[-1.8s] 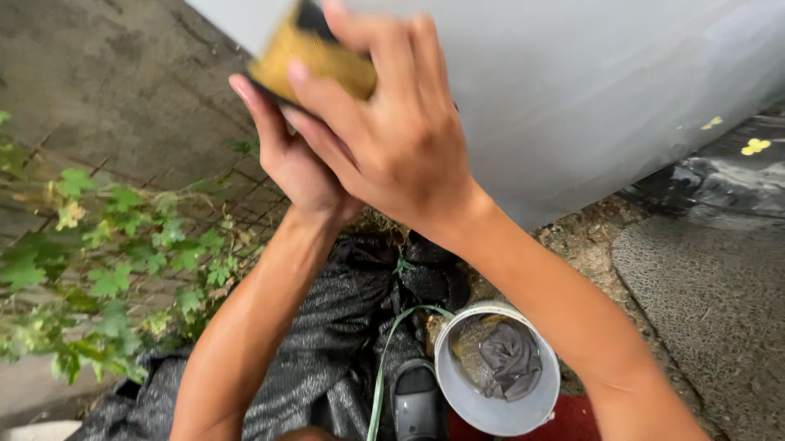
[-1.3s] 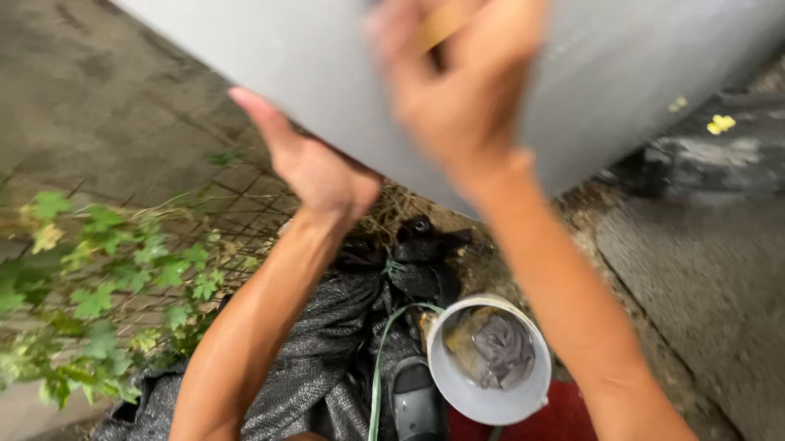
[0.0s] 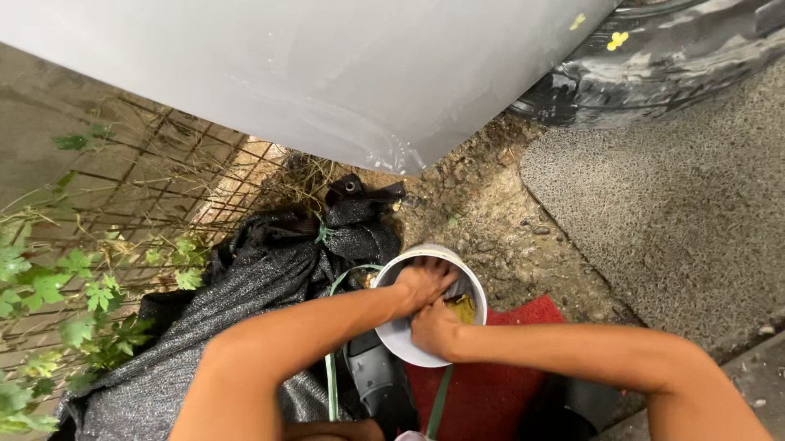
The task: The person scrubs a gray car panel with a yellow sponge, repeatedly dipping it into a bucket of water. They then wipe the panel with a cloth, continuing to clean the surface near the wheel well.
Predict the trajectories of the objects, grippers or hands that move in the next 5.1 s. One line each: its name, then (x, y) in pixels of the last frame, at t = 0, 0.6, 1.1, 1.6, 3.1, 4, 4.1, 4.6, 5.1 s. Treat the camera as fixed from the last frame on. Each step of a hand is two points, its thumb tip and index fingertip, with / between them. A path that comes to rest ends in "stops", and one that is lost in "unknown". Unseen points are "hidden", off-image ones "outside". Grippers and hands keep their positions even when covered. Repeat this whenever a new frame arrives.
yellow sponge block with black sandpaper: (460, 309) (400, 213) (207, 49) (284, 56) (420, 92) (396, 180) (410, 181) (411, 192) (372, 195)
gray cloth: (451, 287) (445, 307) (447, 319) (456, 299) (429, 295) stops
left hand: (438, 289)/(460, 266) (435, 296)/(445, 289) (448, 323)/(458, 313) (434, 326)/(450, 308) (282, 127)/(344, 115) (286, 126)/(332, 114) (297, 124)/(334, 98) (308, 127)/(361, 121) (307, 130)/(360, 123)
right hand: (428, 333)/(429, 329) (404, 241)/(393, 208) (218, 74)/(204, 31) (286, 85)/(280, 58) (394, 132)/(415, 127) (395, 202)/(404, 184) (395, 212)/(400, 198) (404, 215)/(404, 203) (378, 222)/(374, 206)

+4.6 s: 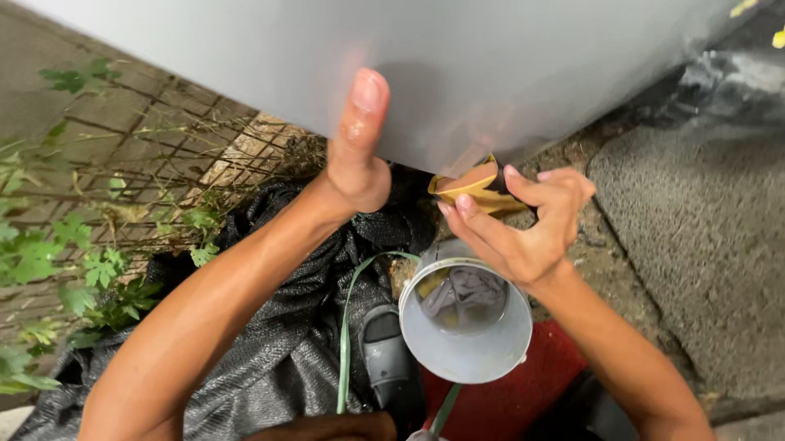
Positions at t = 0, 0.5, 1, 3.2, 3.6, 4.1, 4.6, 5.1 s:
yellow sponge block with black sandpaper: (476, 186) (432, 186) (372, 136) hidden (535, 131) (355, 140) (410, 168) (544, 138)
left hand: (368, 90)/(430, 89) (372, 98)/(434, 94) (231, 60)/(339, 47) outside outside outside (168, 81)/outside (350, 122)/(379, 96)
right hand: (460, 210)/(469, 201) (432, 218)/(437, 205) (386, 201)/(380, 169) (170, 60)/(146, 14) (506, 151)/(530, 144) (367, 166)/(382, 151) (421, 183)/(445, 175) (505, 157)/(542, 154)

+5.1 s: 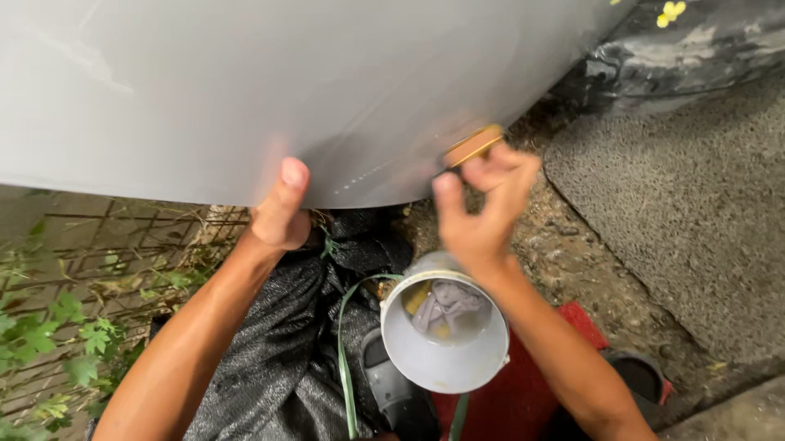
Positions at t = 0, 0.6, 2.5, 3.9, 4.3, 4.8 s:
yellow sponge block with black sandpaper: (473, 151) (394, 206) hidden (450, 249) (430, 308) (421, 300)
left hand: (291, 173)/(322, 142) (261, 167)/(298, 151) (243, 182)/(288, 150) (431, 256)/(431, 236) (431, 319)/(432, 286) (461, 337)/(466, 322)
right hand: (444, 174)/(474, 165) (388, 225)/(411, 210) unknown

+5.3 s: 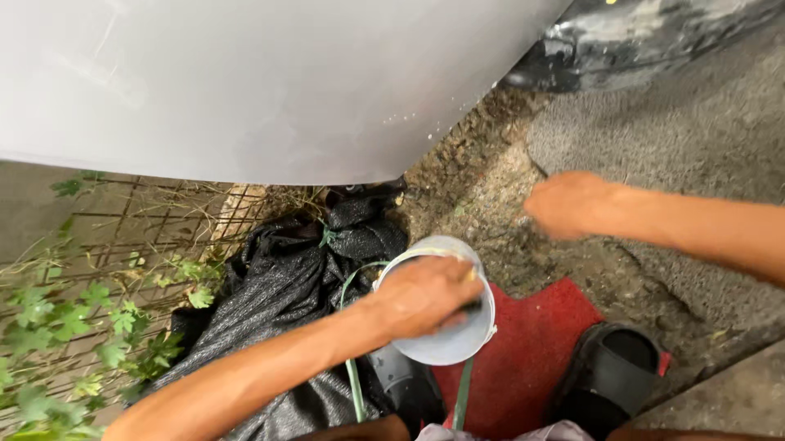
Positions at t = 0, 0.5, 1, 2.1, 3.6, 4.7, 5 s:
yellow sponge block with black sandpaper: (466, 288) (384, 159) (395, 144) (417, 139) outside (133, 51) (363, 147)
left hand: (449, 309)/(462, 283) (405, 173)/(400, 163) (405, 157)/(402, 148) (442, 132)/(430, 131) (448, 58)/(450, 45) (216, 74)/(218, 36) (364, 157)/(349, 159)
right hand: (559, 227)/(560, 221) (583, 196)/(579, 197) (576, 189)/(573, 188) (577, 182)/(574, 182) (580, 185)/(567, 179) (558, 179)/(550, 176) (546, 178)/(542, 171)

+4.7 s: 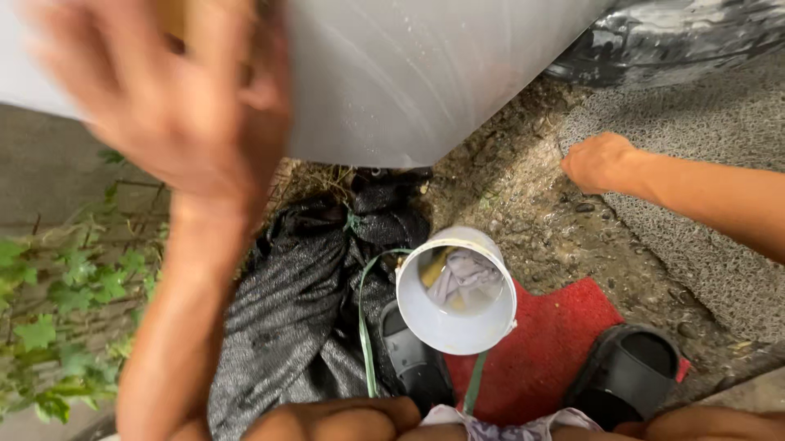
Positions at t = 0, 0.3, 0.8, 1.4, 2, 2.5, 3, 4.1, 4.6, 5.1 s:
yellow sponge block with black sandpaper: (196, 25) (404, 133) (436, 128) (452, 122) (332, 43) (288, 6) outside (111, 39) outside outside
left hand: (271, 52)/(278, 13) (404, 144)/(389, 145) (451, 147)/(442, 139) (467, 147)/(459, 136) (365, 32)/(302, 44) (151, 72)/(99, 90) (178, 64)/(185, 54) (214, 128)/(192, 52) (198, 79)/(193, 56) (252, 68)/(155, 74)
right hand: (588, 178)/(580, 174) (576, 175)/(571, 168) (583, 172)/(575, 166) (551, 182)/(554, 172) (371, 76)/outside outside (289, 41)/outside (93, 2)/outside (54, 34)/outside outside

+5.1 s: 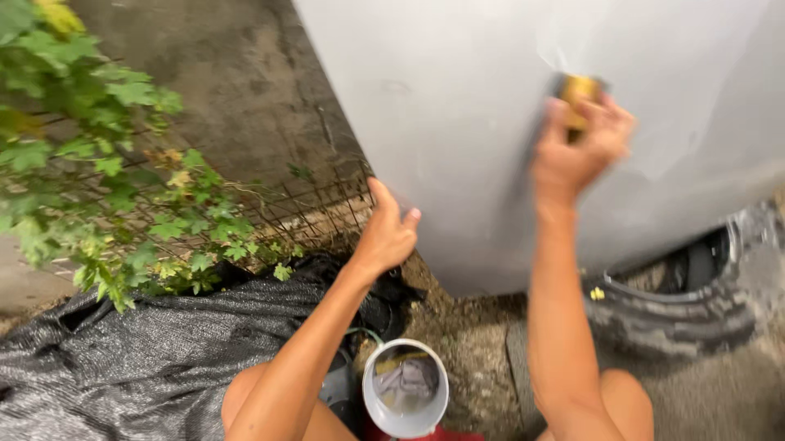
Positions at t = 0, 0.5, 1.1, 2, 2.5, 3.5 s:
yellow sponge block with black sandpaper: (579, 103) (547, 131) (525, 169) (597, 162) (461, 316) (387, 289)
gray cloth: (408, 380) (408, 380) (408, 380) (408, 380) (408, 380) (390, 387)
left hand: (417, 204)/(369, 170) (409, 222)/(357, 177) (395, 226)/(346, 179) (378, 228)/(320, 183) (403, 279)/(375, 255) (379, 310)/(389, 272)
right hand: (547, 108)/(569, 111) (522, 142)/(544, 138) (507, 183)/(524, 182) (577, 174)/(597, 179) (456, 324)/(469, 310) (386, 379)/(379, 369)

